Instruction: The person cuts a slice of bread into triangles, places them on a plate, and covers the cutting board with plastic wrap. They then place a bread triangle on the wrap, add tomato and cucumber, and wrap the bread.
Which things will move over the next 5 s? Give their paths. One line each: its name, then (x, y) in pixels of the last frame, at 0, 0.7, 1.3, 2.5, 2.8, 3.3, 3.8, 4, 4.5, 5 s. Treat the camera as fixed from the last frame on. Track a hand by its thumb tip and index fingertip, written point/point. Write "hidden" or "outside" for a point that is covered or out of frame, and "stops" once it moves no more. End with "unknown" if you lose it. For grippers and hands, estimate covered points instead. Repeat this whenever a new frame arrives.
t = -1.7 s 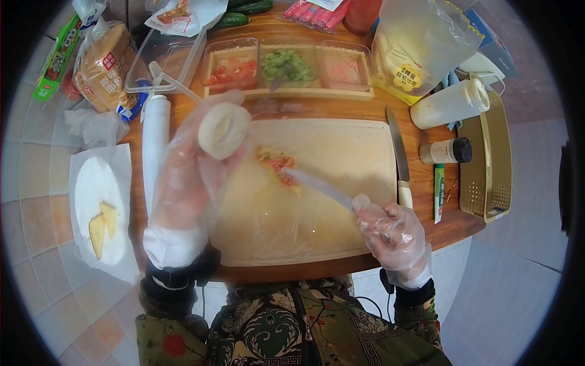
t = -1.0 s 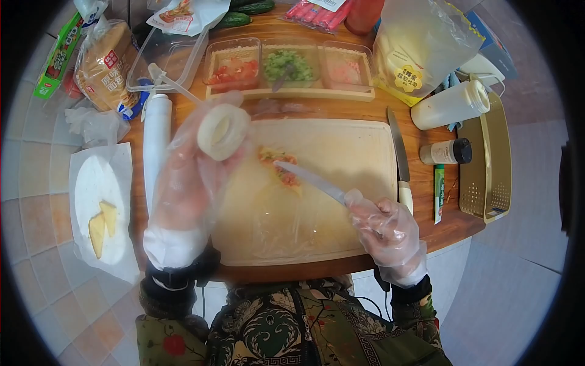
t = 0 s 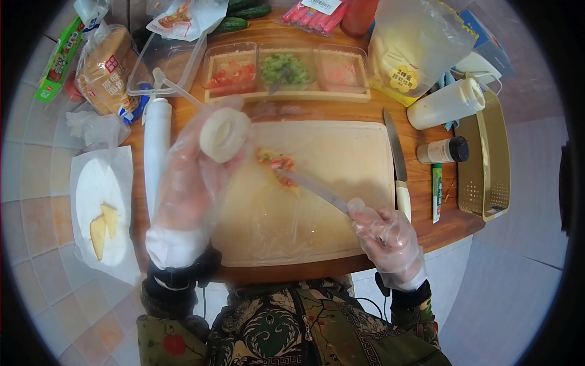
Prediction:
steel table knife: (336, 201) (341, 203) (341, 207) (348, 216) (346, 215) (346, 214) (350, 218) (354, 220) (343, 218) (349, 223)
left hand: (201, 118)/(223, 101) (193, 126)/(219, 102) (192, 126)/(221, 103) (201, 122)/(224, 103) (205, 124)/(230, 104) (204, 122)/(228, 104) (203, 124)/(228, 103) (201, 133)/(230, 103) (197, 137)/(223, 102) (193, 127)/(222, 99)
right hand: (365, 231)/(356, 225) (366, 234)/(354, 219) (362, 240)/(356, 227) (372, 239)/(369, 236) (368, 240)/(365, 229) (366, 239)/(360, 225) (369, 242)/(362, 228) (372, 242)/(369, 239) (366, 242)/(360, 233) (371, 243)/(370, 242)

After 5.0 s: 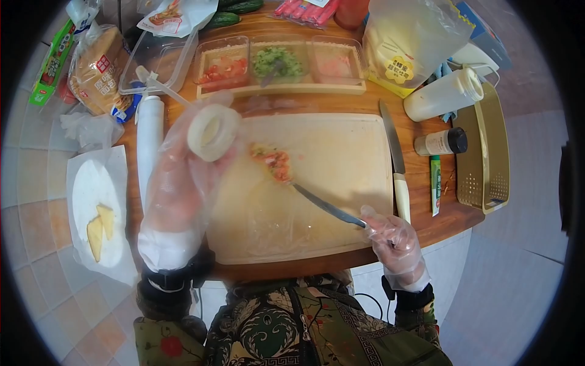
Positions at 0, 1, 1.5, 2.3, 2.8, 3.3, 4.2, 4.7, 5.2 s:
steel table knife: (346, 217) (346, 218) (348, 220) (346, 220) (350, 224) (349, 198) (343, 200) (341, 200) (342, 208)
left hand: (183, 122)/(213, 93) (191, 112)/(218, 97) (190, 112)/(218, 99) (191, 112)/(217, 98) (190, 114)/(219, 97) (179, 118)/(205, 97) (189, 115)/(205, 95) (179, 117)/(208, 99) (190, 109)/(209, 97)
right hand: (370, 237)/(368, 237) (366, 239)/(366, 232) (369, 242)/(370, 235) (366, 242)/(369, 237) (372, 243)/(371, 239) (374, 224)/(368, 217) (363, 226)/(357, 211) (359, 227)/(352, 207) (360, 231)/(351, 216)

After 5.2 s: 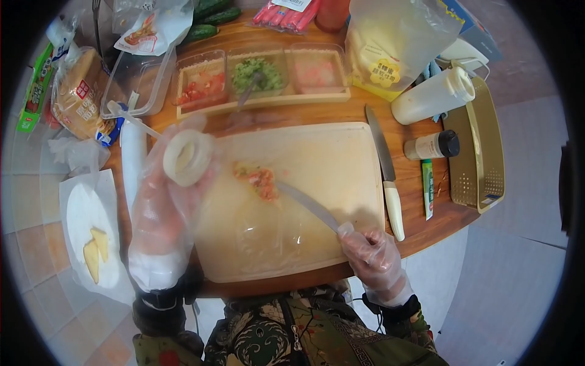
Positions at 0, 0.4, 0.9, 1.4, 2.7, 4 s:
steel table knife: (331, 221) (338, 219) (341, 217) (342, 218) stops
white squeeze bottle nozzle cap: (187, 156) (190, 157) (188, 155) (192, 155) (203, 154) (307, 62)
left hand: (166, 137)/(186, 121) (166, 137)/(195, 121) (159, 141)/(190, 119) (166, 137)/(184, 120) (175, 133)/(204, 119) (342, 51)/(344, 36)
right hand: (351, 243)/(340, 230) (359, 247)/(353, 243) (361, 240)/(355, 221) (364, 242)/(360, 225) (370, 240)/(370, 225) (374, 244)/(370, 240)

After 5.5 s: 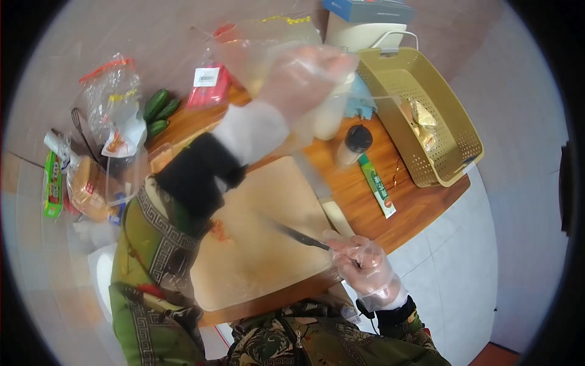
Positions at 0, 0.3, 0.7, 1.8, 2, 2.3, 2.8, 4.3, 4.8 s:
steel table knife: (311, 241) (308, 240) (289, 242) (369, 224) (398, 225) (406, 221) (366, 226) (288, 238) (288, 234)
white squeeze bottle nozzle cap: (344, 81) (347, 68) (342, 72) (342, 72) (342, 72) (342, 72) (342, 72) hidden hidden
spice shaker with black lid: (353, 146) (353, 146) (353, 146) (353, 146) (353, 146) (351, 145) (209, 187) (185, 238) (185, 235)
left hand: (338, 75)/(343, 60) (340, 78)/(331, 54) (186, 163)/(192, 147) (304, 175)/(305, 150) (336, 163)/(334, 132) (358, 164)/(349, 143) (223, 205)/(225, 162) (184, 251)/(189, 233) (185, 231)/(191, 231)
right hand: (338, 261)/(330, 256) (337, 260)/(325, 246) (316, 258)/(305, 243) (385, 243)/(381, 231) (413, 247)/(410, 234) (419, 246)/(417, 234) (390, 248)/(388, 233) (320, 255)/(323, 228) (319, 248)/(314, 233)

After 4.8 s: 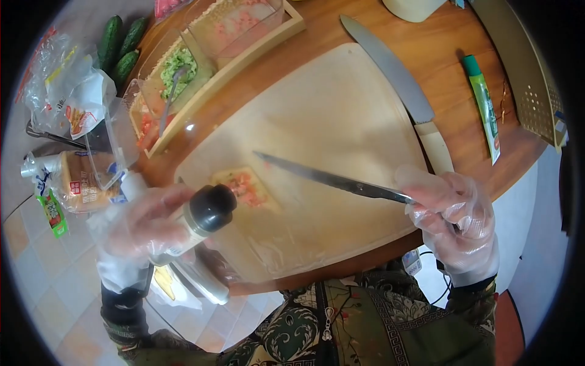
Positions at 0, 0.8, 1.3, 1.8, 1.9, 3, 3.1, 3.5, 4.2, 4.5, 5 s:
steel table knife: (366, 189) (363, 195) (362, 196) (361, 198) (360, 199) (365, 191) (363, 191) (366, 192) (365, 196) (366, 193) (395, 107)
spice shaker with black lid: (190, 225) (191, 227) (193, 224) (194, 224) (196, 225) (187, 240) (188, 243) (197, 240) (194, 237) (191, 249) (179, 256)
left hand: (184, 232)/(203, 201) (173, 220)/(205, 204) (174, 212)/(201, 200) (176, 213)/(199, 196) (180, 214)/(202, 200) (160, 223)/(199, 212) (159, 228)/(200, 216) (179, 218)/(204, 218) (172, 219)/(198, 212) (179, 232)/(205, 231) (156, 238)/(191, 231)
right hand: (415, 217)/(413, 196) (414, 221)/(410, 199) (413, 225)/(410, 203) (412, 228)/(414, 204) (408, 226)/(408, 207) (407, 215)/(412, 218) (409, 213)/(413, 219) (406, 218)/(405, 216) (405, 220)/(416, 219) (405, 224)/(414, 212) (418, 158)/(417, 121)

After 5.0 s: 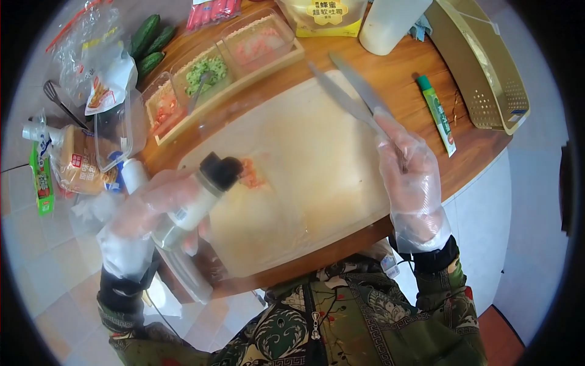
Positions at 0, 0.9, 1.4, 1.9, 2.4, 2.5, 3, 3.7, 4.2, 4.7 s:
steel table knife: (364, 113) (344, 117) stops
spice shaker with black lid: (194, 202) (231, 212) (436, 168) (427, 75) (425, 69) stops
small metal spoon: (197, 92) (197, 92) (197, 92) (197, 92) (197, 92) (197, 92) (206, 94) hidden hidden (272, 116)
left hand: (180, 179)/(200, 194) (239, 226)/(248, 179) (427, 217)/(404, 129) (243, 238)/(251, 214) (166, 170)/(171, 160) (168, 149)/(174, 147) (181, 93)/(202, 115) (170, 112)/(183, 124) (175, 164)/(184, 161) (188, 174)/(195, 166)
right hand: (382, 146)/(380, 121) (315, 240)/(312, 195) (423, 168)/(447, 123) (421, 90)/(428, 70) (446, 135)/(450, 112) (444, 140)/(445, 120) (391, 157)/(396, 136) (231, 95)/(193, 91) (239, 81)/(227, 78) (285, 101)/(274, 99)

